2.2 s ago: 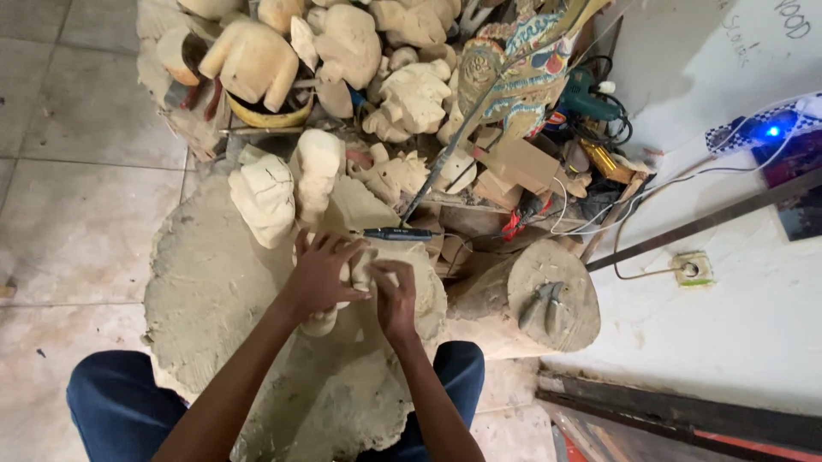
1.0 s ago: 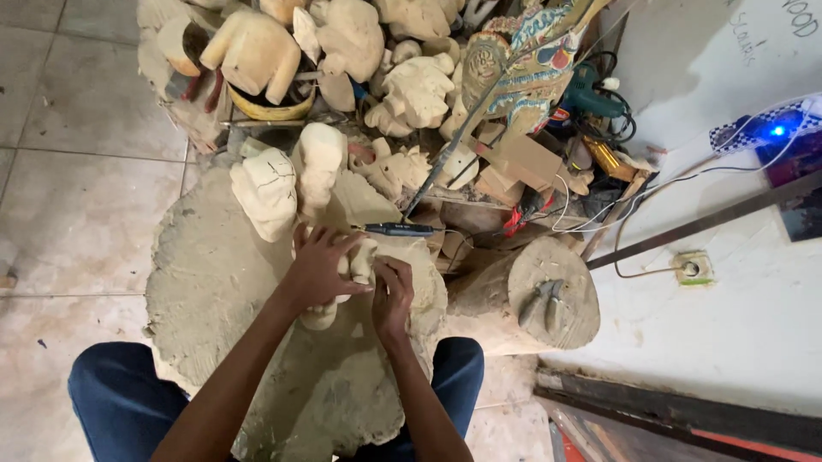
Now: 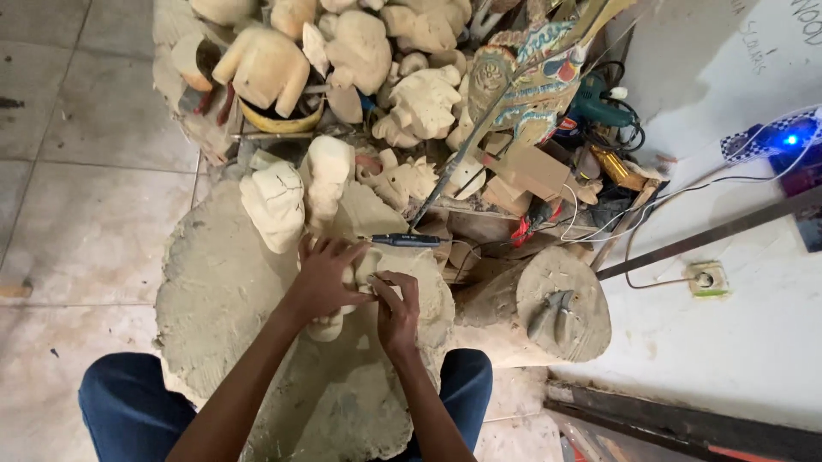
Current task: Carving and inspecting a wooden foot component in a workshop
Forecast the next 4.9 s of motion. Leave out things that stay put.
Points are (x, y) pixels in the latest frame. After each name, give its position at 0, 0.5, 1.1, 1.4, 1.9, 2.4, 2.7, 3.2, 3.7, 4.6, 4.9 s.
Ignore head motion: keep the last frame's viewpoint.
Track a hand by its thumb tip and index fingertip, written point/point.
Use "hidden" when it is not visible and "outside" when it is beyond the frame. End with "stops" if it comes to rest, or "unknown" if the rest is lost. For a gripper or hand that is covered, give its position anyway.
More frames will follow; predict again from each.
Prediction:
small piece of sandpaper: (375, 278) (382, 277) (379, 274) (381, 274) (395, 277) (391, 276) (387, 275) (379, 273) (380, 272) (387, 274) (376, 277)
left hand: (371, 299)/(368, 245) (376, 301)/(373, 246) (373, 298)/(373, 245) (374, 299)/(371, 247) (376, 308)/(375, 246) (370, 306)/(340, 237) (373, 304)/(338, 239) (366, 294)/(350, 232) (366, 287)/(350, 231) (368, 285)/(355, 229) (367, 287)/(359, 230)
right hand: (377, 285)/(368, 279) (383, 281)/(378, 281) (381, 281)/(374, 275) (381, 280)/(379, 278) (400, 281)/(395, 275) (395, 282)/(389, 276) (393, 283)/(386, 276) (383, 284)/(377, 275) (384, 277)/(379, 273) (386, 284)/(383, 279) (378, 283)/(374, 279)

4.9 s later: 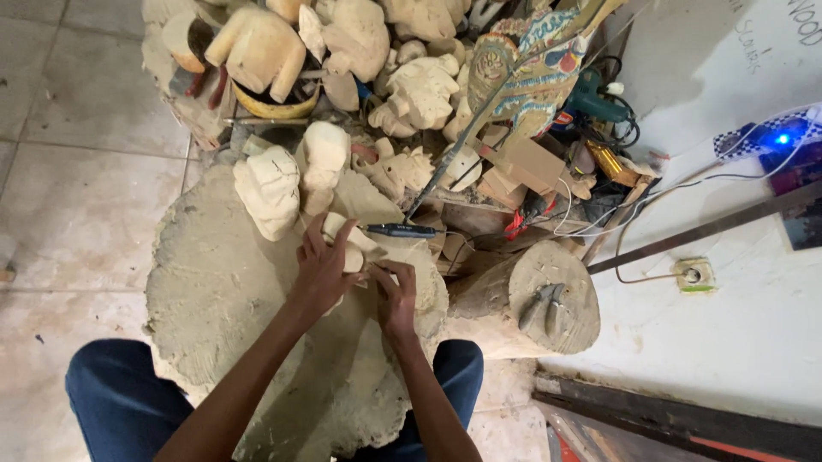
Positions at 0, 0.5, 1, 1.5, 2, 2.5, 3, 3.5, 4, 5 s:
right hand: (373, 273)/(369, 269) (379, 268)/(377, 268) (377, 272)/(374, 268) (369, 275)/(367, 274) (370, 276)/(367, 272) (375, 273)/(375, 271) (380, 265)/(378, 261) (375, 266)/(376, 262) (383, 259)/(377, 253) (374, 272)/(372, 267)

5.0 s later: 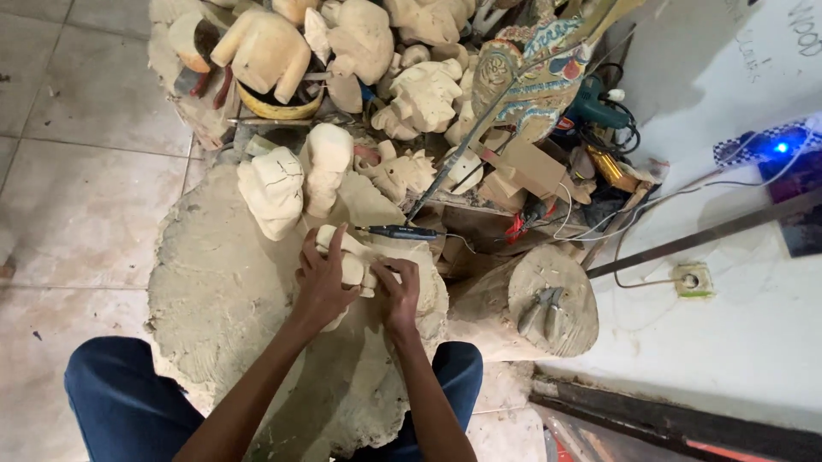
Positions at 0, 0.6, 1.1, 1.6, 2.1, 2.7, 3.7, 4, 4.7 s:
right hand: (376, 274)/(374, 268) (387, 270)/(384, 267) (380, 276)/(374, 272) (383, 272)/(378, 269) (387, 272)/(381, 267) (394, 268)/(385, 263) (389, 269)/(385, 265) (388, 272)/(381, 267) (381, 272)/(374, 269)

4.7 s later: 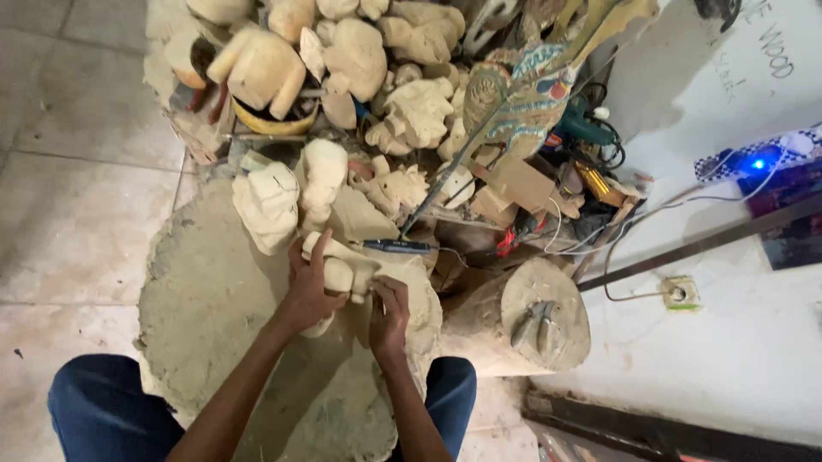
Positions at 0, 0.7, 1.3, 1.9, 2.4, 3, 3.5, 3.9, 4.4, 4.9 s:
small piece of sandpaper: (374, 284) (364, 285) (366, 284) (370, 285) (358, 293) (369, 281) (379, 273) (372, 282) (380, 276) (383, 273)
left hand: (347, 295)/(328, 229) (352, 293)/(332, 227) (351, 292)/(332, 227) (348, 294)/(329, 229) (349, 292)/(328, 229) (350, 292)/(327, 227) (348, 294)/(325, 227) (349, 297)/(328, 231) (349, 293)/(327, 228) (358, 305)/(346, 239)
right hand: (376, 285)/(369, 281) (367, 290)/(361, 289) (366, 293)/(359, 283) (370, 293)/(367, 290) (364, 301)/(354, 297) (368, 287)/(367, 286) (382, 275)/(379, 274) (374, 284)/(370, 283) (381, 279)/(381, 271) (386, 277)/(384, 270)

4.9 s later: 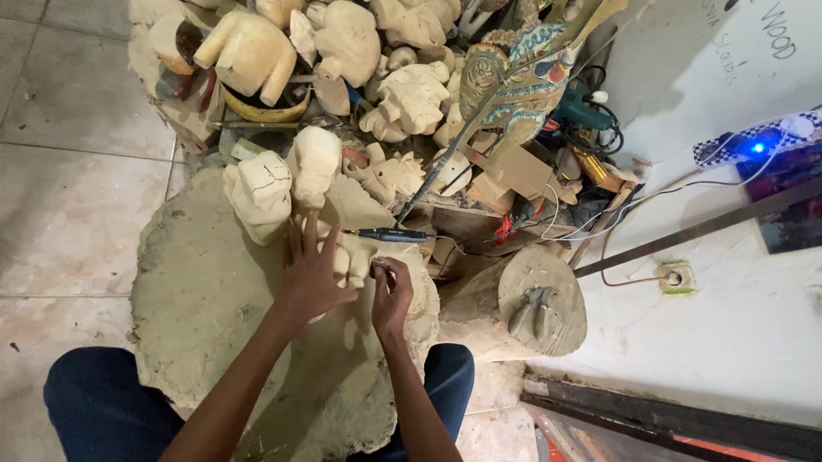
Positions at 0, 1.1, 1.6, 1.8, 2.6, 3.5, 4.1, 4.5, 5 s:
pale wooden foot carving: (340, 262) (336, 262) (338, 264) (338, 263) (346, 276) stops
small piece of sandpaper: (379, 263) (376, 267) (377, 269) (378, 269) (375, 268) (366, 264) (370, 262) (355, 268) (359, 263)
left hand: (353, 296)/(340, 229) (366, 293)/(337, 225) (366, 291)/(340, 227) (367, 291)/(345, 229) (364, 303)/(363, 237) (363, 300)/(344, 239) (365, 300)/(348, 240) (362, 290)/(348, 229) (361, 286)/(347, 229)
right hand: (382, 267)/(379, 260) (378, 267)/(378, 259) (379, 268)/(378, 264) (384, 270)/(380, 265) (380, 269)/(376, 262) (373, 265)/(364, 261) (379, 262)/(371, 260) (362, 273)/(353, 269) (368, 262)/(357, 263)

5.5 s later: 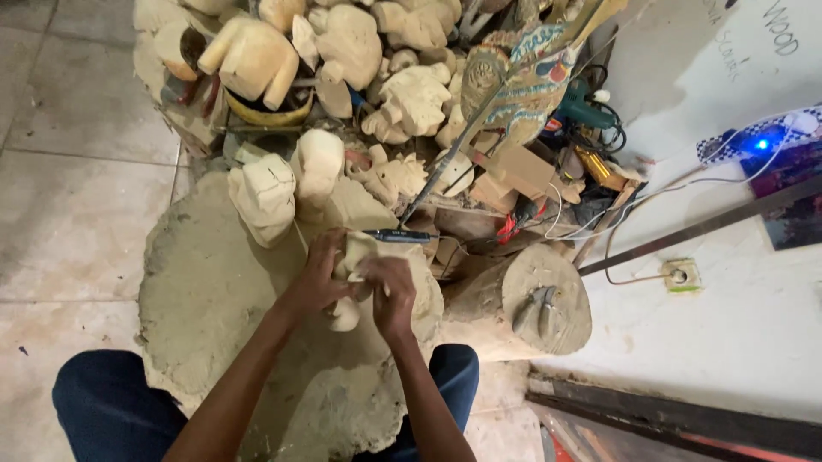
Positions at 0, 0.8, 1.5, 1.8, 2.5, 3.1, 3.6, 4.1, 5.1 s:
small piece of sandpaper: (360, 269) (388, 260) (378, 267) (376, 266) (382, 268) (372, 266) stops
left hand: (366, 288)/(348, 231) (375, 299)/(373, 239) (366, 297)/(356, 237) stops
right hand: (370, 267)/(363, 269) (395, 259)/(392, 255) (382, 266)/(377, 261) (383, 267)/(378, 262) (386, 269)/(381, 265) (371, 271)/(371, 269) (377, 270)/(378, 266) (379, 271)/(375, 267) (379, 269)/(370, 263)

